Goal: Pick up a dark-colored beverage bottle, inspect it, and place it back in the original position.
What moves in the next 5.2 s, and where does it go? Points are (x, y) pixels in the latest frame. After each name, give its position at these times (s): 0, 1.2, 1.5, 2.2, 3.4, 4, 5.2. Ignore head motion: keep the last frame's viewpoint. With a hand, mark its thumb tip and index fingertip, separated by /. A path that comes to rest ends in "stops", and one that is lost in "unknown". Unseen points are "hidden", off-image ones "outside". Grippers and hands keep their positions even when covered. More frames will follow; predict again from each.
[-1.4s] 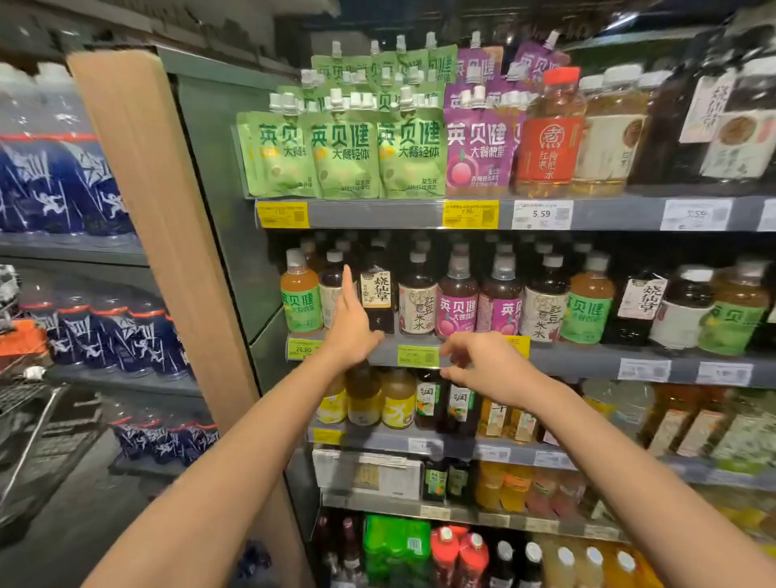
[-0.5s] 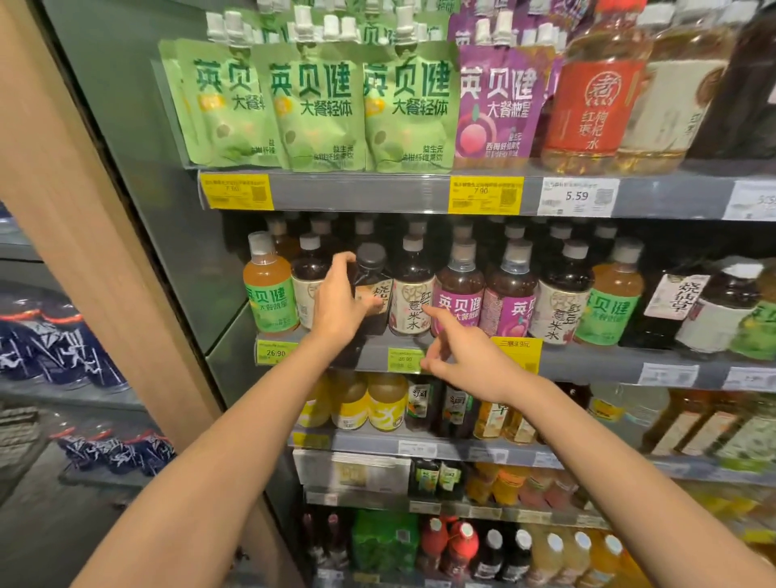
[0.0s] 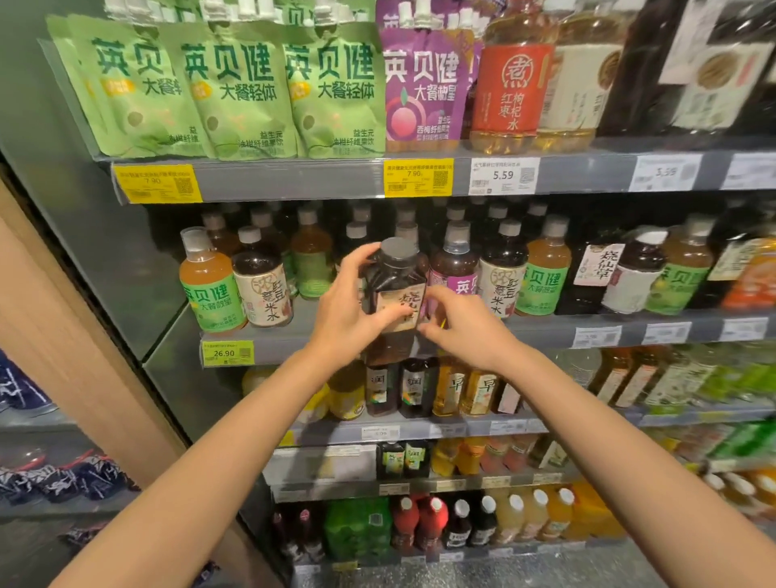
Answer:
dark grass jelly bottle with cream label: (395, 303) (596, 286) (635, 274) (652, 274) (738, 254) (693, 262) (690, 263)
orange drink bottle with green label: (679, 269) (679, 269) (679, 269) (681, 270) outside outside (737, 316)
left hand: (408, 308)/(378, 243) (606, 263)/(588, 236) (646, 252)/(625, 225) (667, 251)/(647, 224) (775, 245)/(733, 205) (719, 250)/(678, 234) (715, 331)/(697, 251)
right hand: (420, 323)/(417, 295) (667, 300)/(665, 275) (704, 272)/(728, 213) (678, 285)/(707, 243) (772, 331)/outside outside (722, 331)/(717, 267)

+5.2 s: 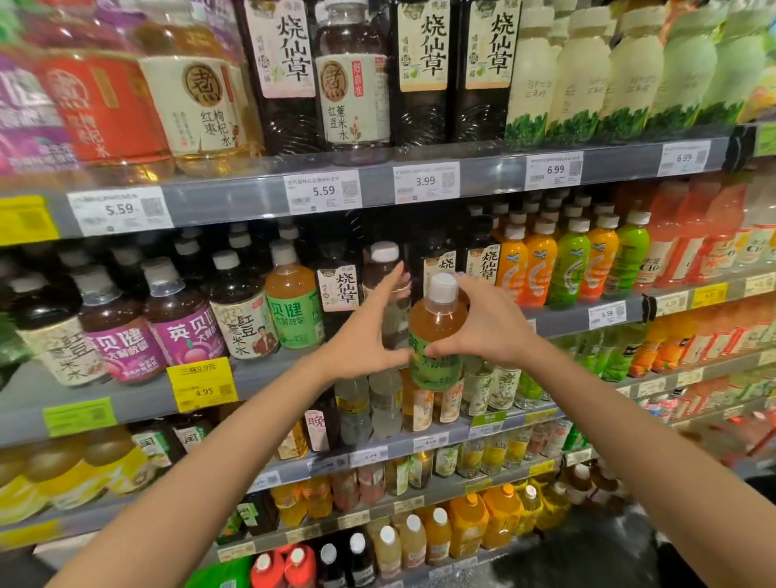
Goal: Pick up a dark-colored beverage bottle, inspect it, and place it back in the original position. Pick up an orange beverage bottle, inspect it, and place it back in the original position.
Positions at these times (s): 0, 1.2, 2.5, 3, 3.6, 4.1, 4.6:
orange drink bottle with green label: (436, 333) (0, 369) outside outside outside stops
left hand: (421, 352)/(405, 266) (43, 416)/(11, 372) (29, 364)/outside (33, 370)/outside (150, 346)/(159, 322) (194, 339)/(207, 332) (211, 330)/(226, 328)
right hand: (416, 353)/(429, 281) (4, 394)/(6, 315) (3, 374)/outside (57, 382)/(50, 379) (223, 339)/(227, 322) (291, 309)/(290, 257) (264, 316)/(286, 264)

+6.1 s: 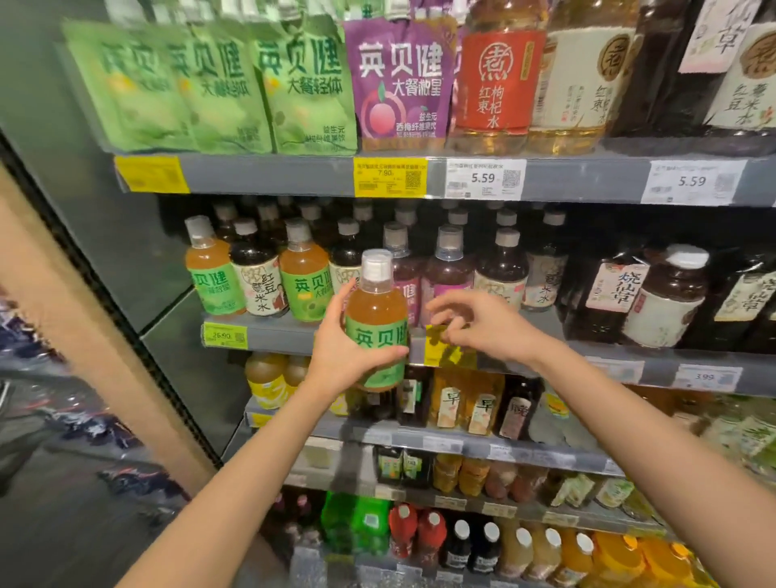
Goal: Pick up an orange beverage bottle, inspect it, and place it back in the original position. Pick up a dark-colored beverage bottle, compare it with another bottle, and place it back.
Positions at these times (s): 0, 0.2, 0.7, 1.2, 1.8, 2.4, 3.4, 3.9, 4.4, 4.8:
orange drink bottle with green label: (376, 323) (320, 318) (215, 318) (183, 317) (183, 306) (231, 282) (263, 267) stops
dark barley drink bottle with patterned label: (257, 269) (257, 269) (257, 269) (257, 269) (246, 280) (281, 296) (300, 309) (332, 314) (446, 309) (556, 306)
left hand: (406, 349)/(360, 279) (355, 340)/(301, 285) (246, 339)/(189, 294) (209, 340)/(158, 299) (210, 330)/(158, 290) (253, 298)/(206, 256) (277, 281)/(239, 238) (268, 282)/(226, 242) (434, 340)/(430, 281) (476, 292)/(501, 241)
right hand: (449, 339)/(426, 316) (381, 314)/(363, 299) (255, 286)/(264, 231) (242, 280)/(266, 240) (228, 299)/(247, 245) (256, 307)/(282, 263) (275, 322)/(304, 278) (310, 327)/(336, 281) (426, 320)/(449, 280) (539, 322)/(554, 275)

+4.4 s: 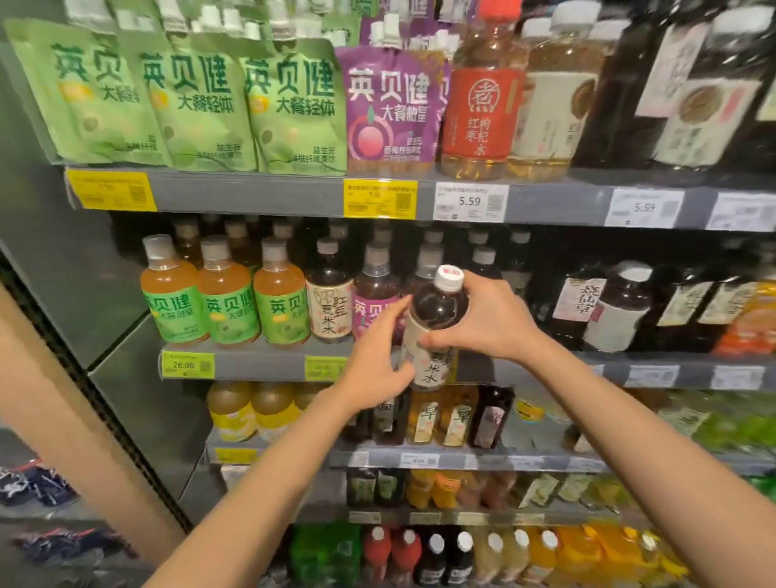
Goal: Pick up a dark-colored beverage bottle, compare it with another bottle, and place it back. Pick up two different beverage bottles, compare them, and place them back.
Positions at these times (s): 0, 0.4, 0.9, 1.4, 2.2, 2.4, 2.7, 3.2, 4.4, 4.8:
dark barley drink bottle with patterned label: (434, 327) (525, 320) (520, 305) (512, 301) (513, 302) (518, 301) (519, 309) stops
dark grass jelly bottle with pink label: (652, 79) (652, 79) (652, 79) (652, 79) (652, 79) (652, 79) (652, 79) (650, 74) (667, 83) (597, 269)
left hand: (420, 357)/(414, 299) (456, 308)/(478, 259) (493, 269)/(481, 258) (492, 271)/(482, 266) (493, 271)/(482, 261) (497, 266)/(483, 247) (606, 234)/(609, 223) (663, 111)/(629, 36) (724, 106)/(600, 62) (630, 283)/(560, 232)
right hand: (418, 339)/(435, 299) (521, 336)/(528, 291) (521, 324)/(527, 268) (515, 317)/(529, 285) (514, 311)/(532, 239) (527, 307)/(544, 241) (602, 277)/(592, 281) (686, 210)/(680, 219) (691, 247)/(680, 253) (637, 307)/(647, 246)

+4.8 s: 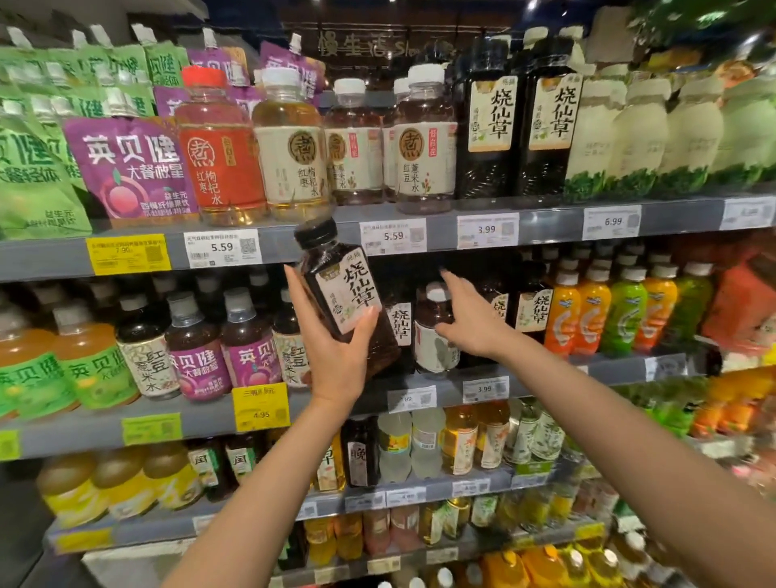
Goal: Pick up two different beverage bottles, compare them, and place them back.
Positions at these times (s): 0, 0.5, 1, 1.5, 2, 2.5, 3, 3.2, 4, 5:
dark grass jelly bottle with pink label: (347, 297) (366, 329) (361, 333) (360, 334) (355, 313) (301, 244) (274, 208) (277, 206) (279, 208) (337, 247)
wide brown drink bottle with white cap and label: (435, 330) (434, 330) (435, 332) (433, 336) (435, 319) (397, 221) (365, 124) (353, 111) (351, 142) (355, 143)
left hand: (374, 307)/(293, 266) (387, 335)/(318, 297) (379, 341)/(314, 303) (379, 344)/(315, 303) (375, 325)/(310, 279) (323, 249)/(248, 200) (288, 207)/(249, 175) (289, 207)/(263, 179) (290, 203)/(249, 163) (356, 264)/(297, 190)
right hand: (434, 325)/(439, 266) (427, 346)/(433, 290) (430, 324)/(443, 290) (432, 359)/(430, 300) (423, 312)/(436, 279) (375, 182)/(405, 184) (348, 77)/(370, 84) (321, 81)/(347, 61) (303, 121)/(366, 73) (335, 210)/(343, 191)

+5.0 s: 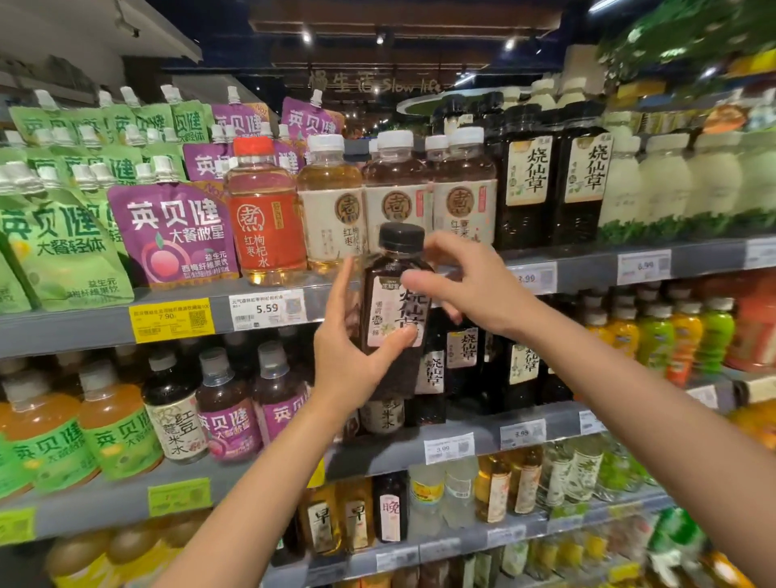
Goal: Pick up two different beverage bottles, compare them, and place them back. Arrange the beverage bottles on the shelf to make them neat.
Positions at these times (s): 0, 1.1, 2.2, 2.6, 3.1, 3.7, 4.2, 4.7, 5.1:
dark grass jelly bottle with pink label: (395, 312) (482, 358) (467, 369) (463, 374) stops
dark plum drink bottle with purple label: (281, 394) (281, 394) (281, 394) (281, 394) (281, 394) (281, 394) (281, 394) (272, 396) (266, 403)
left hand: (412, 326)/(350, 254) (419, 370)/(421, 322) (416, 373)/(420, 320) (351, 403)/(368, 364) (253, 427)/(263, 410) (236, 433)/(198, 414) (179, 416)/(152, 394) (204, 397)/(163, 378) (206, 403)/(151, 377)
right hand: (397, 277)/(400, 257) (480, 365)/(485, 322) (459, 360)/(474, 330) (455, 355)/(448, 326) (316, 417)/(303, 416) (283, 419)/(266, 422) (267, 395)/(270, 362) (252, 422)/(285, 373) (245, 434)/(281, 381)

